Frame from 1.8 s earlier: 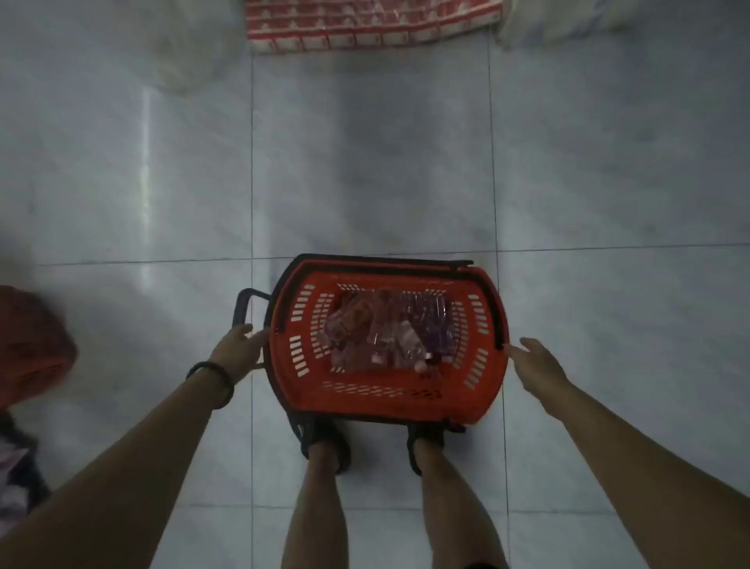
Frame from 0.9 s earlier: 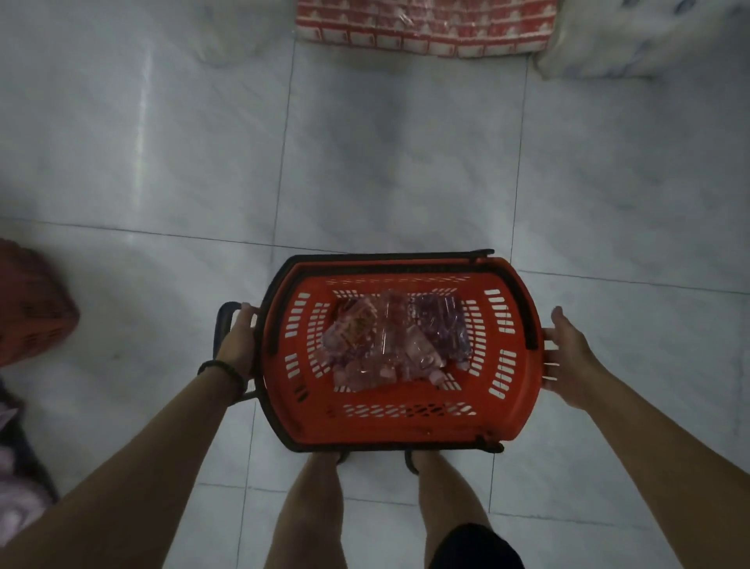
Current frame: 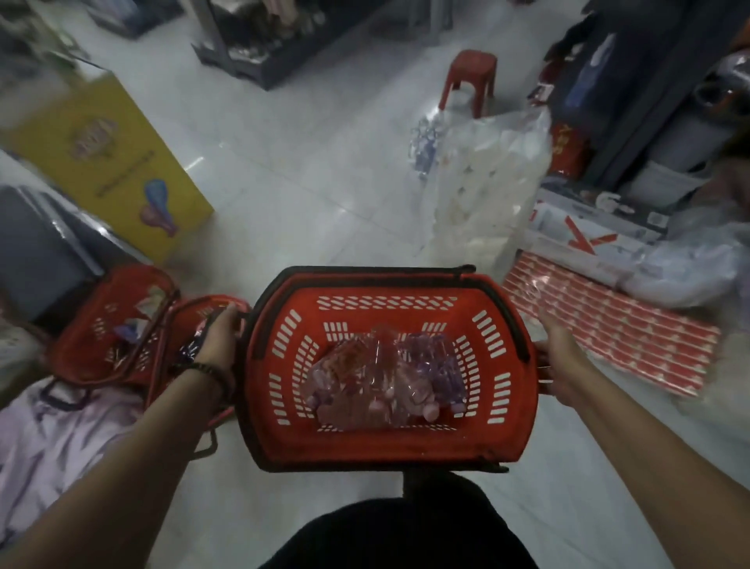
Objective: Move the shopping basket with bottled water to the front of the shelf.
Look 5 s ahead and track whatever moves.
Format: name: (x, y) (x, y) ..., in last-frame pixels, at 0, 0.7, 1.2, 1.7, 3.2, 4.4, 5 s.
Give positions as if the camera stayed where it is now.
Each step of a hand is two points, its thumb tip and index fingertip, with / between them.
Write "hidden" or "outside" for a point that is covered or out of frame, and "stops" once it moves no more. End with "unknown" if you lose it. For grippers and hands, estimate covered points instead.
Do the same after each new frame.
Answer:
red shopping basket: (388, 370) (282, 132) (294, 42) outside outside (515, 44) (509, 65)
left hand: (247, 300)/(276, 331) (176, 92)/(205, 112) outside/(233, 19) outside outside (538, 25)/(538, 19) (529, 49)/(526, 53)
right hand: (537, 309)/(510, 356) (383, 82)/(373, 125) (376, 12)/(365, 46) outside outside (507, 70)/(499, 68) (504, 81)/(495, 80)

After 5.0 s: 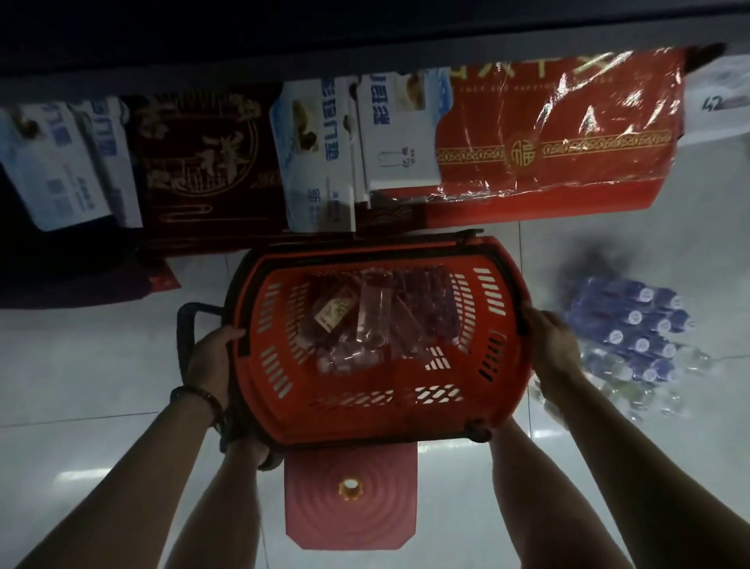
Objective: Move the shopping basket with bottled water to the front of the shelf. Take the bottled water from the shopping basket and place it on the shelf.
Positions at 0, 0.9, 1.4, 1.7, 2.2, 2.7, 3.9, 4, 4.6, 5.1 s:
clear white-label water bottle: (329, 314) (328, 332) (331, 336) (331, 322) (330, 321) (314, 333) (104, 496) outside hidden hidden
clear white-label water bottle: (374, 310) (374, 310) (374, 289) (372, 286) (368, 292) (376, 285) (276, 236) (93, 247) hidden hidden
left hand: (245, 329)/(262, 331) (330, 337)/(324, 329) (329, 338)/(309, 309) (342, 327)/(319, 304) (341, 326)/(322, 314) (331, 319)/(301, 302) (69, 371)/outside unknown
right hand: (529, 295)/(516, 332) (389, 333)/(388, 299) (375, 325)/(353, 297) (363, 315)/(353, 294) (371, 319)/(360, 281) (384, 321)/(388, 271) (240, 357)/(227, 269) unknown

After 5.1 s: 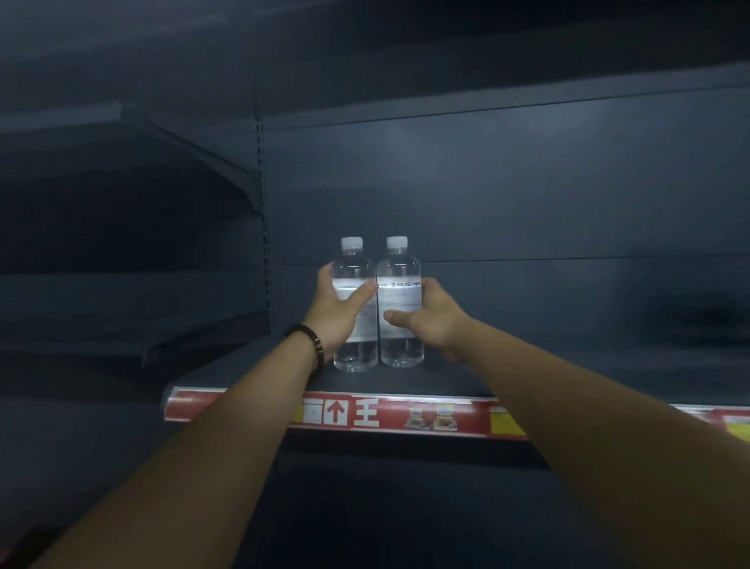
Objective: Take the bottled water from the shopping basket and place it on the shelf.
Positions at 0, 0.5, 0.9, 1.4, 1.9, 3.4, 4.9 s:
clear white-label water bottle: hidden hidden hidden hidden hidden outside (323, 314)
clear white-label water bottle: hidden hidden hidden outside outside outside (374, 312)
left hand: (378, 278)/(343, 260) (429, 480)/(420, 453) outside unknown
right hand: (383, 315)/(404, 293) (543, 503)/(540, 477) outside unknown

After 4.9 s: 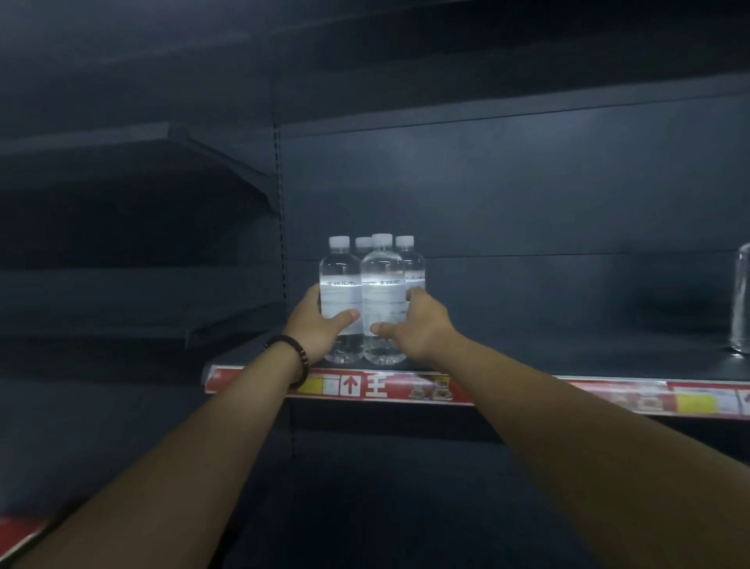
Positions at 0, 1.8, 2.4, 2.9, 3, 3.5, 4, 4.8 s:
clear white-label water bottle: (341, 302) hidden hidden hidden hidden (320, 282) stops
clear white-label water bottle: (383, 300) hidden hidden hidden hidden (370, 290) stops
small purple water bottle: hidden outside outside outside outside outside outside (397, 476)
small purple water bottle: hidden outside outside outside outside outside outside (428, 477)
left hand: (357, 311)/(345, 288) outside outside outside outside outside outside (410, 502)/(395, 469)
right hand: (370, 328)/(398, 303) outside outside outside outside outside outside (437, 515)/(445, 500)

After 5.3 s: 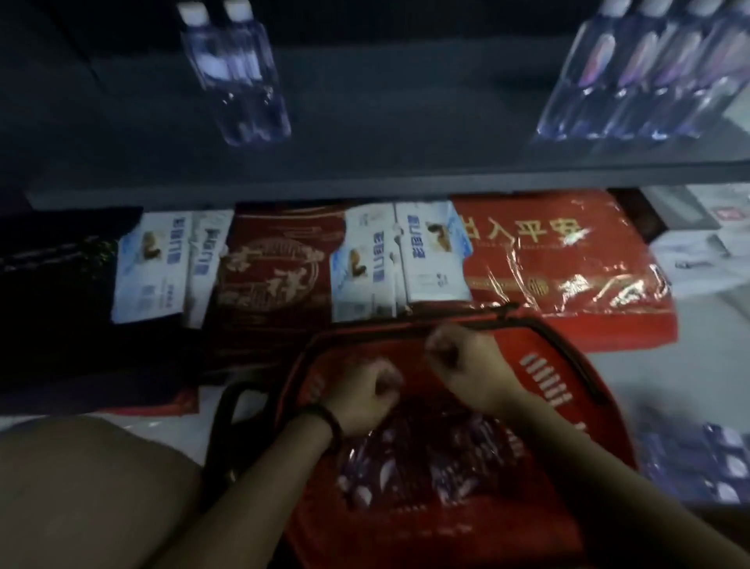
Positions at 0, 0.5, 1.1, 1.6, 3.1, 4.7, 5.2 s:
small purple water bottle: (366, 467) (362, 445) (370, 441) (383, 437) (188, 89) hidden hidden
small purple water bottle: (401, 460) (407, 449) (418, 428) (415, 428) (235, 92) hidden hidden
left hand: (395, 389)/(403, 384) (383, 436)/(364, 424) (380, 469)/(347, 427) (399, 443)/(382, 434) (189, 83)/(176, 48) unknown
right hand: (434, 355)/(429, 343) (403, 441)/(400, 417) (408, 421)/(415, 407) (410, 423)/(421, 411) (229, 113)/(250, 77) unknown

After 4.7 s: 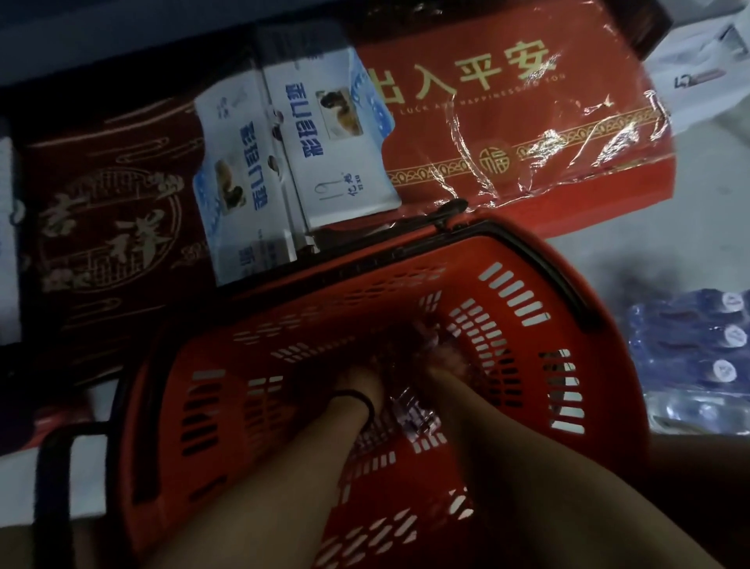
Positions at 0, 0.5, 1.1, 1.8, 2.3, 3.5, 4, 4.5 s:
small purple water bottle: hidden (356, 380) (252, 415) hidden hidden hidden hidden hidden
small purple water bottle: hidden (415, 363) (325, 430) hidden hidden hidden hidden hidden
small purple water bottle: hidden hidden (311, 522) hidden hidden hidden hidden (331, 391)
small purple water bottle: hidden hidden (404, 484) hidden hidden hidden hidden (398, 373)

